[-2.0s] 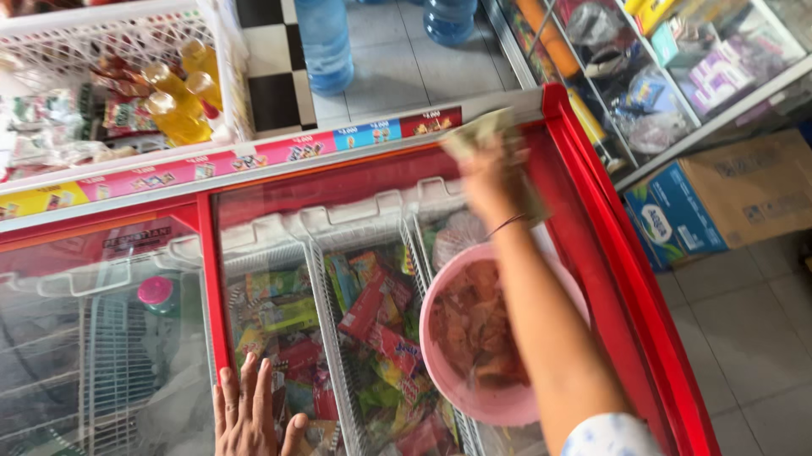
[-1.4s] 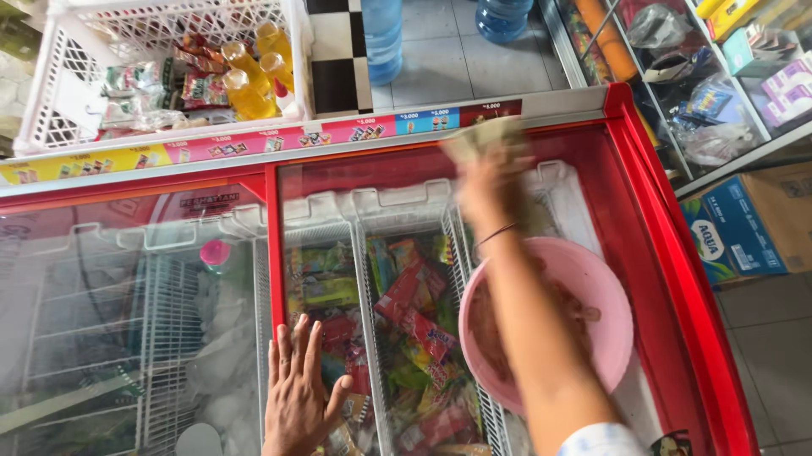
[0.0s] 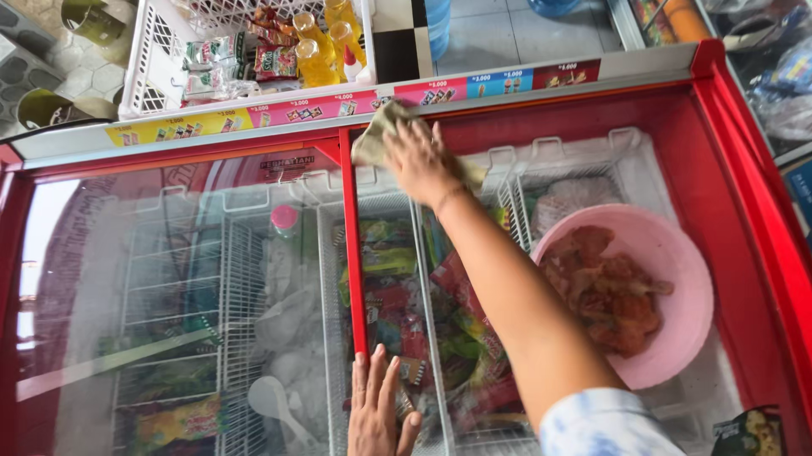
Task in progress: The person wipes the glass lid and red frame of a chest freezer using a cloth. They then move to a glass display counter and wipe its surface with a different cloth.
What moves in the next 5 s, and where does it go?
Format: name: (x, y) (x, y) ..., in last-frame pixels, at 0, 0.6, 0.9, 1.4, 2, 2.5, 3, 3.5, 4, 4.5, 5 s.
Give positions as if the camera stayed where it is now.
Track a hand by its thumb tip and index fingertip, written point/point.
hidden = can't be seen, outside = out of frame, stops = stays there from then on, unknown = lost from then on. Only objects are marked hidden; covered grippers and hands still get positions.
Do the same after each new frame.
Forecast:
pale yellow cloth: (393, 139) (380, 190) (377, 341) (380, 316) (389, 353) (539, 307) (661, 353) (491, 370) outside outside (768, 419)
left hand: (419, 407)/(389, 357) (408, 426)/(377, 376) (405, 435)/(377, 388) outside/(377, 422) outside/(385, 422) outside/(393, 428) outside/(354, 452) outside outside outside/(475, 450) outside/(578, 428)
right hand: (380, 163)/(379, 138) (370, 225)/(364, 197) (371, 366)/(355, 342) (372, 345)/(360, 315) (405, 373)/(392, 341) (516, 346)/(539, 315) (622, 367)/(639, 350) (508, 412)/(493, 389) outside outside (782, 449)/(782, 446)

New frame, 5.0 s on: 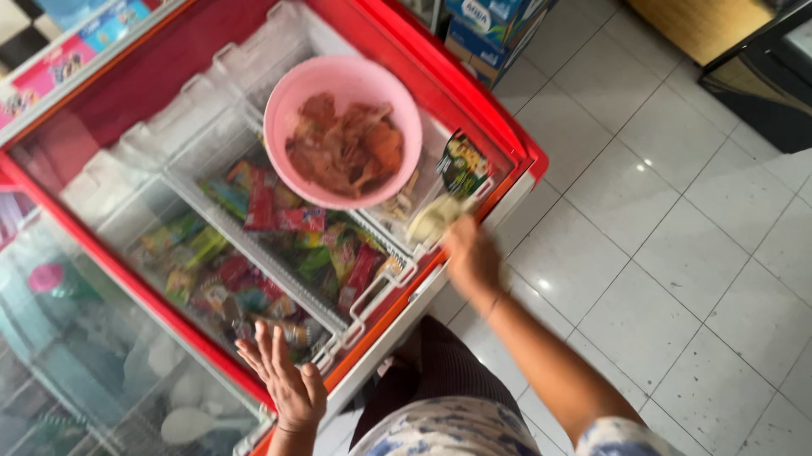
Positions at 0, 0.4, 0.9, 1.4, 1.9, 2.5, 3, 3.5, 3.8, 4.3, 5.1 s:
pale yellow cloth: (438, 220) (502, 152) (475, 119) (501, 143) (511, 161) (503, 167) (543, 138) (499, 112) (434, 61) (545, 162) (445, 53)
left hand: (306, 361)/(274, 328) (332, 326)/(298, 294) (318, 327)/(280, 303) (362, 282)/(329, 254) (354, 291)/(318, 266) (367, 288)/(336, 259) (468, 243)/(435, 217) (497, 224)/(462, 199) (501, 221)/(467, 196) (514, 211)/(480, 185) (570, 167)/(536, 136)
right hand: (452, 235)/(452, 233) (509, 170)/(510, 157) (472, 134)/(478, 121) (503, 160)/(502, 134) (514, 177)/(515, 160) (512, 184)/(506, 169) (547, 145)/(547, 120) (501, 113)/(500, 89) (433, 55)/(430, 32) (548, 160)/(538, 137) (444, 45)/(435, 21)

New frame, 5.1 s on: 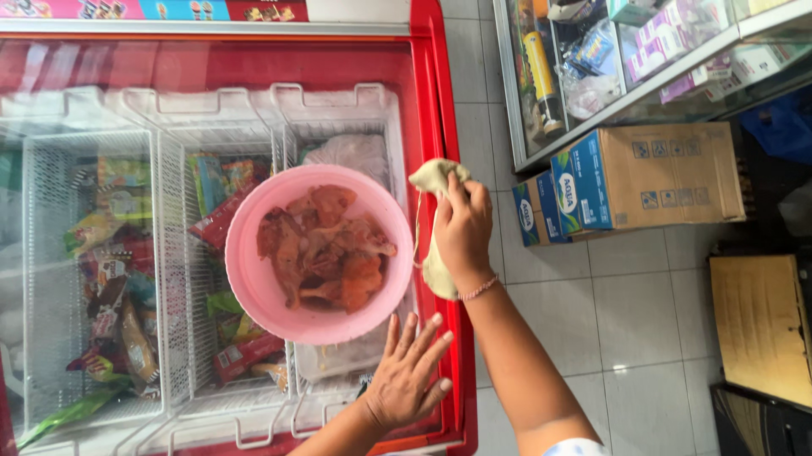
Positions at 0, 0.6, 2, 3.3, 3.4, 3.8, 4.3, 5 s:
pale yellow cloth: (438, 203) (433, 51) (422, 80) (460, 313) (466, 384) (455, 221) (482, 361) (478, 373)
left hand: (448, 381)/(446, 333) (449, 364)/(442, 322) (444, 348)/(443, 302) (417, 357)/(419, 318) (415, 358)/(417, 319) (404, 372)/(407, 333) (387, 374)/(391, 336) (353, 390)/(356, 354)
right hand: (442, 196)/(450, 173) (447, 30)/(453, 6) (439, 81)/(430, 71) (462, 329)/(464, 319) (471, 360)/(472, 353) (459, 249)/(470, 239) (477, 379)/(483, 370) (474, 381)/(474, 368)

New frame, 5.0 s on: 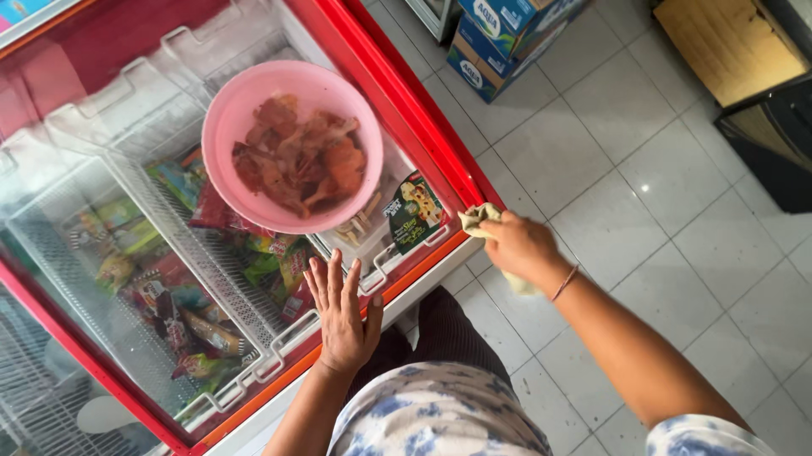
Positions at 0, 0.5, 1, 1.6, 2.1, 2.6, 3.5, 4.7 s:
pale yellow cloth: (486, 225) (491, 243) (429, 244) (444, 233) (385, 369) (354, 408) (246, 391) (374, 311)
left hand: (378, 295)/(357, 262) (363, 314)/(339, 281) (369, 327)/(348, 294) (365, 360)/(343, 329) (371, 375)/(366, 353) (350, 429)/(333, 412) outside outside
right hand: (486, 234)/(480, 224) (496, 235)/(491, 217) (446, 263)/(435, 247) (447, 252)/(447, 234) (401, 368)/(398, 332) (381, 404)/(371, 382) (271, 396)/(238, 402) (364, 314)/(378, 299)

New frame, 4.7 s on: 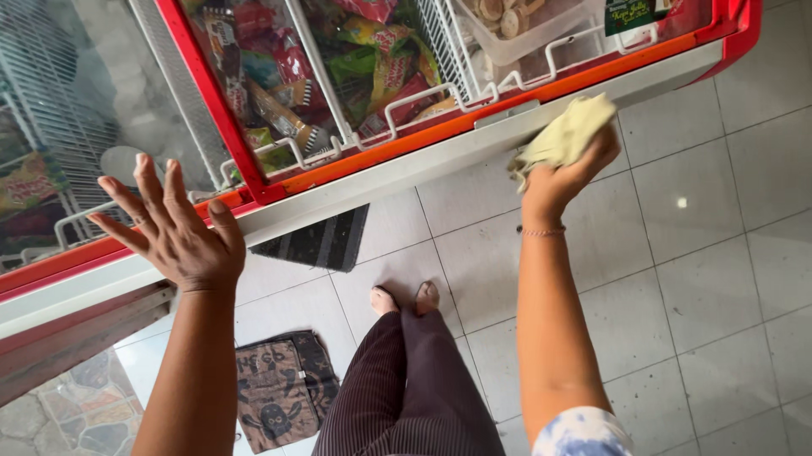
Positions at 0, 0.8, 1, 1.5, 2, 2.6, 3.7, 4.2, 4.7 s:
pale yellow cloth: (565, 137) (524, 156) (654, 94) (494, 153) (374, 205) (333, 199) (47, 300) (141, 255) outside
left hand: (207, 198)/(169, 164) (207, 197)/(177, 170) (206, 201)/(178, 173) (194, 202)/(167, 172) (206, 215)/(175, 179) (78, 309)/(22, 288) outside outside outside
right hand: (549, 139)/(577, 122) (557, 135)/(589, 124) (670, 85)/(685, 77) (506, 147)/(522, 141) (375, 205)/(372, 195) (342, 192)/(334, 175) (75, 305)/(49, 292) (155, 259)/(122, 240) outside

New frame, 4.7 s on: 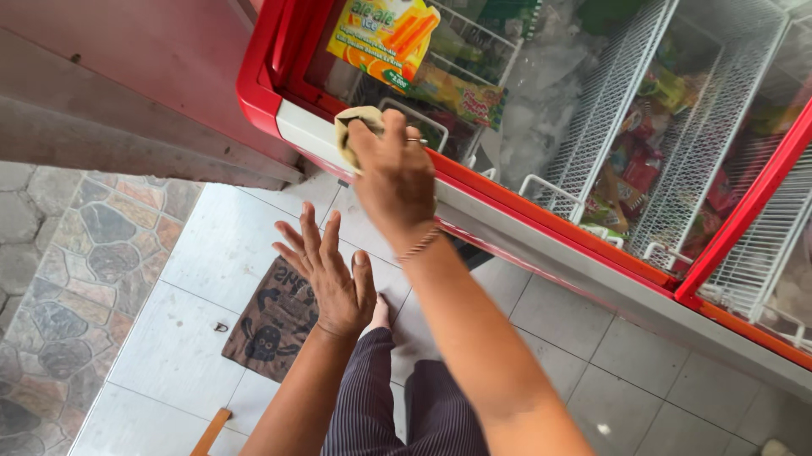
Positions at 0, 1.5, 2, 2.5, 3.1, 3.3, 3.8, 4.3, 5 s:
pale yellow cloth: (358, 133) (348, 181) (484, 232) (589, 257) (604, 286) (614, 288) (408, 190) (404, 188) (383, 102)
left hand: (362, 251)/(333, 213) (338, 285)/(302, 257) (360, 282)/(326, 257) (408, 274)/(378, 246) (425, 272)/(395, 244) (416, 263)/(384, 235) (352, 191)/(317, 159) (303, 69)/(269, 21) (316, 26)/outside
right hand: (375, 160)/(366, 136) (361, 180)/(358, 174) (481, 232)/(472, 224) (559, 282)/(547, 261) (591, 317)/(583, 301) (604, 319)/(592, 304) (412, 211)/(406, 205) (420, 195)/(416, 183) (403, 116)/(397, 97)

